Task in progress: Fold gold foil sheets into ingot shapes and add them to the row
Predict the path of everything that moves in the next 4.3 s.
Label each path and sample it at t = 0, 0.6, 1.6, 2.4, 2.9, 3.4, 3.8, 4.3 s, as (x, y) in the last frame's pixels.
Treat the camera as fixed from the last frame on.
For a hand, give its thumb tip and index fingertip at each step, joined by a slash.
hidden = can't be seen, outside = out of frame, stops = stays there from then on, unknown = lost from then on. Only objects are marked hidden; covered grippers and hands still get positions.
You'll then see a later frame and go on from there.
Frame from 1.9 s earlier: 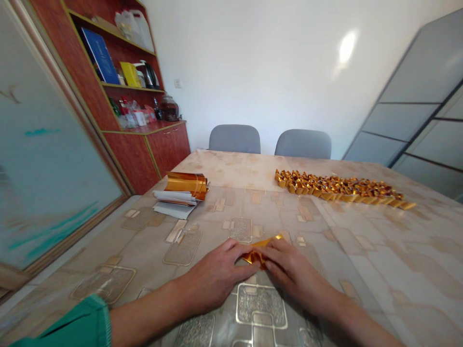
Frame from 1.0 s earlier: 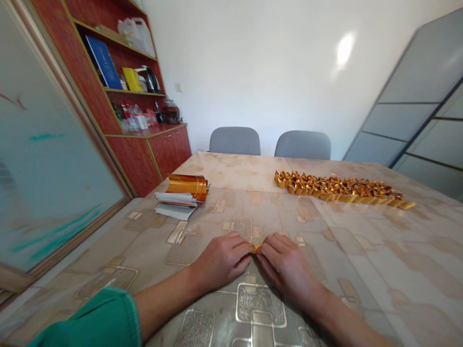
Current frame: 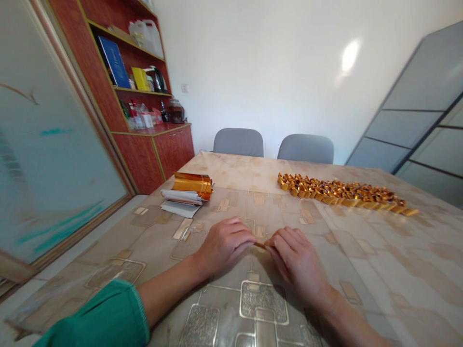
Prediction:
folded gold foil sheet: (260, 246) (258, 246) (265, 261) (260, 273) (256, 275) (255, 269) (250, 262) (251, 264)
left hand: (254, 242)/(256, 245) (248, 231)/(252, 222) (249, 242)/(260, 237) (255, 241)/(265, 244) (253, 258)/(255, 267) (256, 284)/(250, 272) (243, 280)/(239, 282) (239, 278)/(237, 276)
right hand: (270, 245)/(269, 254) (264, 263)/(256, 263) (282, 250)/(271, 237) (278, 284)/(265, 285) (267, 279)/(260, 280) (263, 275)/(258, 275) (259, 271)/(263, 278) (262, 268)/(262, 272)

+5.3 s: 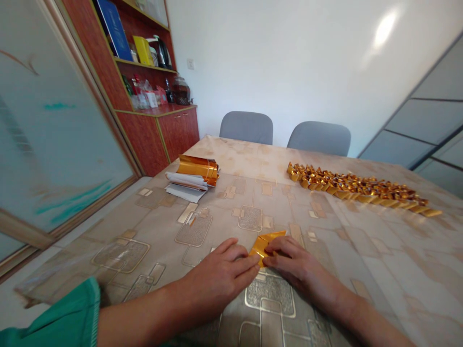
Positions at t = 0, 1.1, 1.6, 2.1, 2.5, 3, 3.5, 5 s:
folded gold foil sheet: (263, 246) (267, 253) (262, 255) (265, 250) (268, 223) (272, 221) (286, 265) (272, 255)
left hand: (250, 283)/(265, 272) (261, 255)/(259, 258) (260, 245)/(257, 245) (256, 239)/(252, 251) (262, 214)/(262, 230) (263, 218)/(264, 220) (278, 267)/(271, 274) (259, 269)/(270, 260)
right hand: (272, 268)/(262, 270) (268, 236)/(264, 239) (267, 238)/(270, 243) (287, 227)/(292, 234) (271, 238)/(263, 241) (277, 232)/(282, 241) (277, 244)/(280, 253) (281, 251)/(283, 259)

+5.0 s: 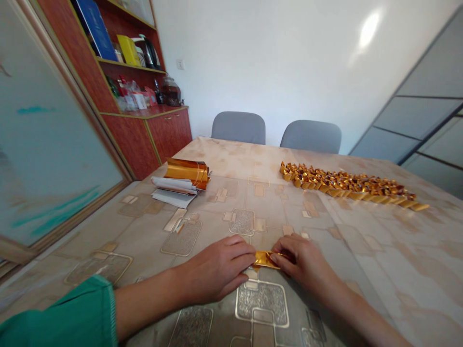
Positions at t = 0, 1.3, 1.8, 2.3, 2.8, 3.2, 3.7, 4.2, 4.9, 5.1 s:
folded gold foil sheet: (264, 259) (262, 260) (264, 259) (265, 259) (265, 259) (262, 260) (260, 244) (263, 253) (269, 251) (265, 259)
left hand: (250, 276)/(262, 266) (249, 281)/(270, 273) (249, 286)/(264, 274) (259, 292)/(268, 275) (261, 273)/(259, 269) (259, 263)/(259, 256) (254, 247)/(255, 249) (261, 248)/(260, 252) (269, 250)/(261, 250) (270, 253)/(261, 254)
right hand: (274, 255)/(276, 263) (271, 260)/(272, 266) (275, 266)/(268, 264) (270, 262)/(269, 264) (273, 253)/(271, 262) (272, 254)/(268, 258) (270, 241)/(274, 251) (266, 245)/(270, 243) (275, 240)/(277, 250) (272, 243)/(275, 252)

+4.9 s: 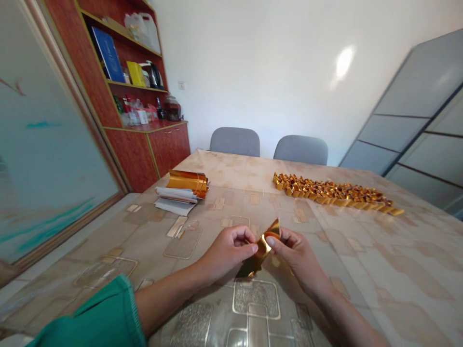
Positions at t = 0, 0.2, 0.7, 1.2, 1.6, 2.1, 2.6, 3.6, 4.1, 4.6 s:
folded gold foil sheet: (262, 250) (258, 257) (260, 257) (258, 241) (258, 245) (261, 252) (255, 242) (256, 234) (253, 235) (252, 238)
left hand: (262, 249)/(255, 249) (262, 251)/(255, 254) (263, 251)/(255, 254) (258, 240)/(252, 243) (258, 240)/(251, 243) (261, 247)/(253, 248) (253, 240)/(247, 238) (257, 242)/(255, 244) (253, 231)/(247, 233) (253, 232)/(247, 233)
right hand: (266, 239)/(269, 249) (264, 242)/(267, 251) (266, 240)/(270, 250) (261, 246)/(265, 254) (261, 242)/(265, 255) (265, 237)/(267, 250) (259, 258)/(252, 252) (262, 239)/(267, 248) (261, 251)/(262, 245) (260, 257)/(255, 257)

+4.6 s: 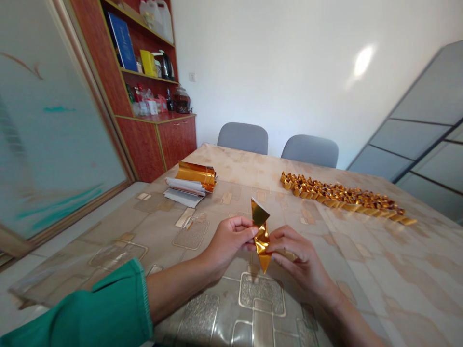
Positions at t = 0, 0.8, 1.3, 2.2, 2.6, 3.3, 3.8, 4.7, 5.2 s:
folded gold foil sheet: (261, 235) (259, 231) (263, 233) (262, 230) (261, 234) (262, 223) (261, 220) stops
left hand: (263, 229)/(256, 230) (260, 224)/(250, 219) (263, 229)/(258, 227) (262, 233)/(258, 230) (262, 235)/(258, 231) (263, 233)/(255, 223) (261, 224)/(244, 201) (262, 227)/(259, 226) (264, 227)/(262, 227)
right hand: (269, 255)/(264, 254) (265, 255)/(261, 244) (269, 247)/(267, 255) (264, 251)/(262, 250) (266, 253)/(259, 254) (263, 238)/(271, 247) (264, 232)/(268, 241) (263, 234)/(262, 243) (264, 228)/(266, 238)

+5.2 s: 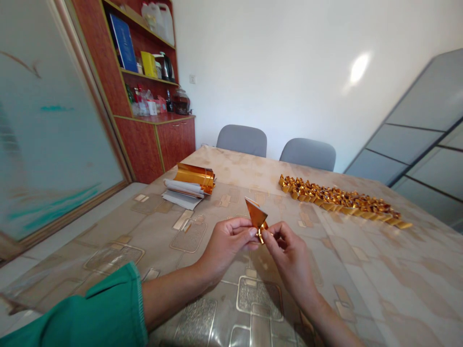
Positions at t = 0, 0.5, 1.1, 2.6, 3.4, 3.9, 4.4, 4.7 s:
folded gold foil sheet: (259, 222) (256, 225) (260, 234) (255, 228) (255, 225) (258, 225) (259, 228) (263, 230)
left hand: (262, 230)/(260, 230) (262, 231)/(255, 235) (265, 241)/(261, 243) (261, 234)/(257, 237) (259, 228)/(252, 221) (261, 231)/(257, 225) (257, 230)/(254, 230) (257, 235)/(263, 234)
right hand: (262, 231)/(264, 241) (258, 240)/(261, 242) (258, 246)/(262, 253) (260, 238)/(269, 251) (265, 237)/(267, 233) (262, 239)/(266, 233) (262, 238)/(266, 231) (272, 228)/(269, 226)

